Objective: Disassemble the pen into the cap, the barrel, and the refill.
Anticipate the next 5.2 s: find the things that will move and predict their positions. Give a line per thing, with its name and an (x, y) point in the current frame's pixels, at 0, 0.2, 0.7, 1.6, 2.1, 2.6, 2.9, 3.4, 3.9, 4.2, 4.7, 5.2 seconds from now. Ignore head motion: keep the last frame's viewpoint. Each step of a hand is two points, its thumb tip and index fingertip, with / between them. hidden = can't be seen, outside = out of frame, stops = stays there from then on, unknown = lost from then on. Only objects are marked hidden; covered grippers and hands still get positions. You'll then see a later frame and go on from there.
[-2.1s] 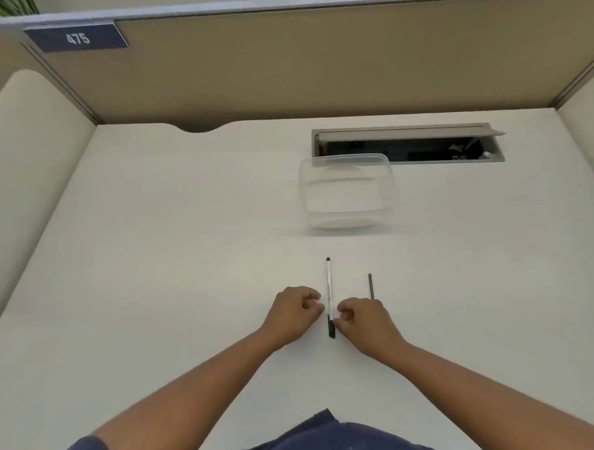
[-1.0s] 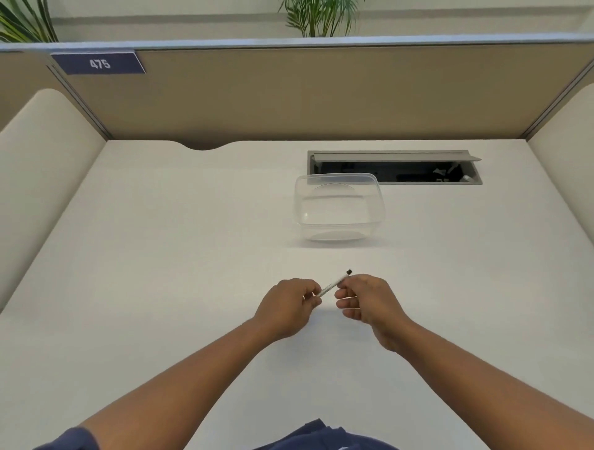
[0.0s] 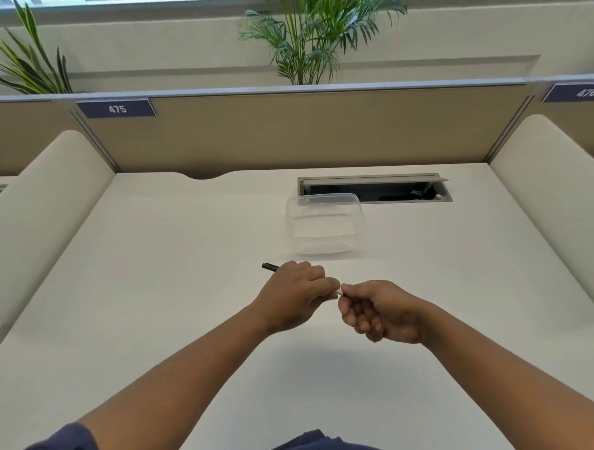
white pen barrel with black cap: (304, 280) (304, 277) (306, 271) (306, 265) (306, 275) (304, 275) (307, 285) (305, 276) (304, 275) (305, 277) (304, 282) (303, 289)
left hand: (334, 288)/(333, 287) (334, 283)/(334, 284) (336, 277)/(336, 283) (337, 268)/(331, 277) (338, 278)/(339, 287) (339, 280)/(332, 287) (342, 282)/(339, 293) (339, 279)/(333, 287) (337, 278)/(329, 287) (340, 281)/(333, 292) (340, 284)/(328, 297) (343, 295)/(347, 296)
right hand: (342, 289)/(346, 312) (343, 290)/(352, 307) (347, 278)/(363, 303) (348, 268)/(358, 289) (349, 279)/(361, 301) (349, 282)/(351, 303) (355, 286)/(362, 298) (349, 278)/(352, 307) (351, 272)/(344, 299) (351, 280)/(353, 300) (349, 283)/(347, 304) (350, 292)/(353, 315)

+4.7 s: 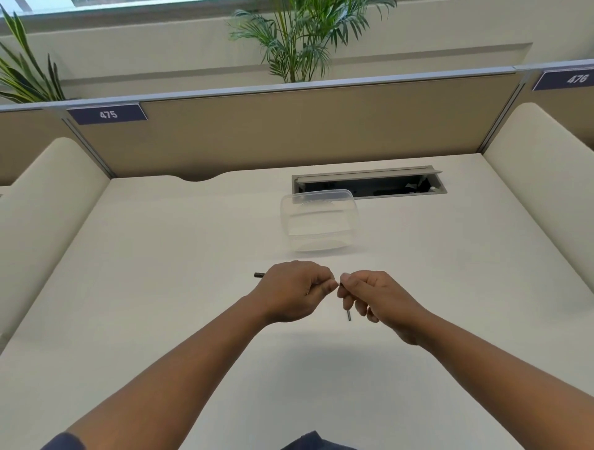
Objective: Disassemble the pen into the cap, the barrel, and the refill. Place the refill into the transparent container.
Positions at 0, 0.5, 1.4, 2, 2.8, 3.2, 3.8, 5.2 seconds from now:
white pen barrel with black cap: (297, 279) (296, 286) (298, 289) (296, 296) (312, 299) (312, 299) (322, 287) (337, 285)
left hand: (333, 280)/(321, 293) (337, 290)/(341, 291) (337, 290)/(335, 295) (319, 297)/(335, 291) (312, 300)/(326, 292) (313, 301)/(325, 293) (324, 289)/(321, 285) (292, 303)/(290, 289)
right hand: (342, 278)/(341, 299) (343, 287)/(346, 309) (348, 295)/(348, 299) (379, 305)/(371, 307) (369, 306)/(374, 308) (366, 303)/(375, 305) (331, 285)/(323, 297) (336, 291)/(335, 294)

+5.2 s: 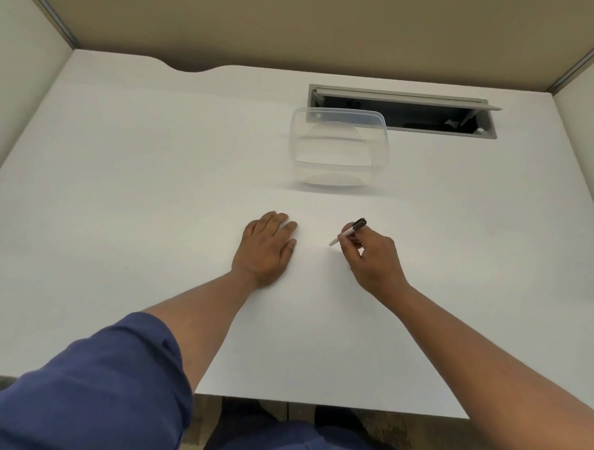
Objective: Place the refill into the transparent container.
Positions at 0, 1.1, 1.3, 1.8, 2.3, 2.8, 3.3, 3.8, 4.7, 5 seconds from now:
white pen barrel with black cap: (348, 232) (342, 230) (337, 229) (303, 219) (301, 222) (296, 231) (289, 235) (283, 232) (286, 217) (287, 213)
thin dark pen refill: hidden hidden hidden hidden hidden hidden (335, 253) (336, 248) (343, 147) (332, 152)
left hand: (289, 242)/(289, 226) (326, 255)/(327, 238) (331, 254)/(335, 252) (325, 246)/(323, 241) (329, 246)/(326, 244) (316, 250)/(326, 232) (293, 244)/(312, 242) (292, 239)/(307, 238) (297, 224)/(309, 221) (299, 224)/(312, 217)
right hand: (346, 238)/(344, 242) (339, 234)/(340, 237) (333, 236)/(336, 238) (334, 258)/(333, 248) (327, 254)/(328, 258) (335, 249)/(339, 257) (340, 255)/(341, 250) (345, 250)/(338, 252) (354, 145)/(346, 150) (346, 150)/(337, 152)

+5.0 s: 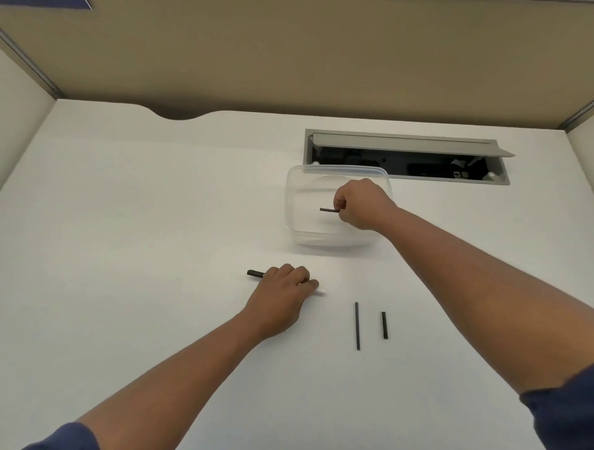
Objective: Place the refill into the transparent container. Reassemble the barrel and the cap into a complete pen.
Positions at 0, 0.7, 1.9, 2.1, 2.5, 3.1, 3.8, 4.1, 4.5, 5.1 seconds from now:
white pen barrel with black cap: (285, 282) (286, 279) (311, 311) (314, 328) (312, 343) (302, 346) (310, 348) (308, 348) (310, 348) (317, 352)
thin dark pen refill: (332, 211) (326, 217) (336, 228) stops
thin dark pen refill: (357, 326) (357, 326) (357, 326) (357, 326) (356, 341) (340, 339) (365, 346) (365, 346) (360, 348) hidden
left hand: (298, 294)/(312, 286) (298, 289)/(314, 279) (303, 316)/(320, 298) (306, 332)/(320, 316) (303, 346)/(315, 336) (301, 347)/(313, 339) (308, 350)/(322, 345) (310, 350)/(322, 345) (310, 349)/(323, 347) (317, 354)/(329, 354)
right hand: (348, 211)/(338, 214) (342, 216)/(332, 219) (370, 321)/(366, 321) (369, 338)/(375, 350) (366, 344)/(372, 355) (344, 350)/(344, 344) (347, 345)/(352, 338) (344, 346)/(349, 339) (351, 337)/(350, 328) (355, 345)/(349, 333)

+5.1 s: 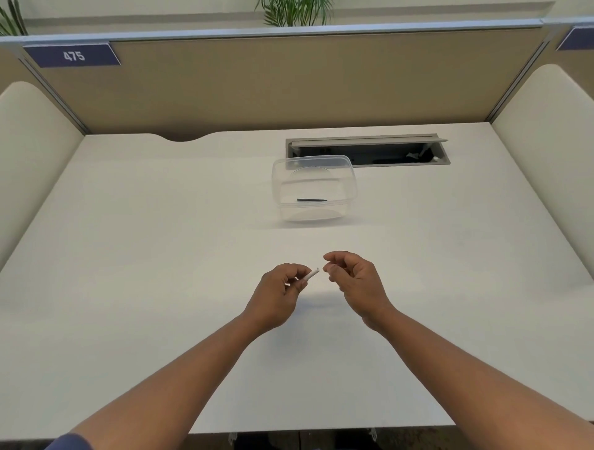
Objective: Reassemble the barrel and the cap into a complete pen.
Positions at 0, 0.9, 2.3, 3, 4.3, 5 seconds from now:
white pen barrel with black cap: (303, 278) (299, 273) (296, 271) (285, 278) (294, 275) (283, 281)
short black pen end plug: hidden (360, 270) (321, 262) (325, 267) hidden hidden
left hand: (303, 280)/(312, 278) (300, 276)/(306, 274) (296, 273)/(305, 268) (297, 275)/(307, 270) (306, 270)/(312, 278) (307, 277)/(299, 290)
right hand: (330, 267)/(324, 259) (359, 278)/(366, 274) (333, 267)/(325, 264) (332, 267)/(324, 268) (325, 268)/(320, 274) (326, 277)/(325, 294)

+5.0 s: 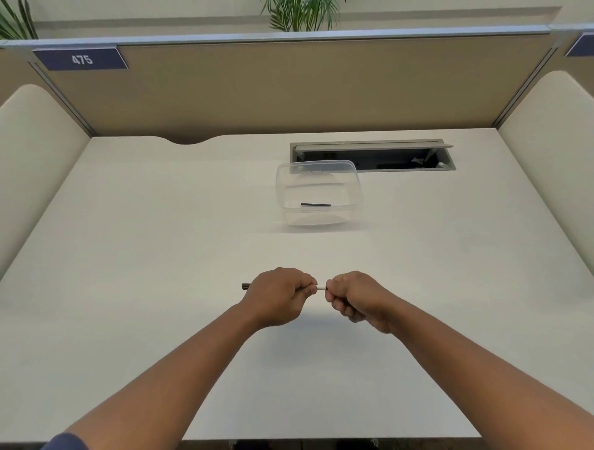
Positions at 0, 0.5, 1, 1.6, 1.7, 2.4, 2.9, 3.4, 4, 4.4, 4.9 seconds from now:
white pen barrel with black cap: (286, 288) (297, 288) (288, 287) (290, 294) (290, 294) (300, 292) (298, 290) (300, 293) (292, 290) (300, 291) (293, 294)
left hand: (311, 283)/(302, 296) (315, 281)/(315, 299) (316, 282)/(316, 297) (318, 289)/(314, 306) (319, 292)/(307, 307) (320, 285)/(318, 304) (316, 285)/(317, 302) (322, 288)/(319, 307) (321, 286)/(321, 302) (324, 285)/(322, 303) (326, 291)/(325, 301)
right hand: (329, 284)/(329, 301) (332, 282)/(334, 289) (333, 278)/(334, 295) (337, 291)/(336, 307) (335, 296)/(334, 310) (334, 284)/(338, 298) (335, 288)/(329, 295) (340, 290)/(342, 296) (340, 288)/(336, 300) (340, 290)/(341, 299) (338, 294)/(333, 310)

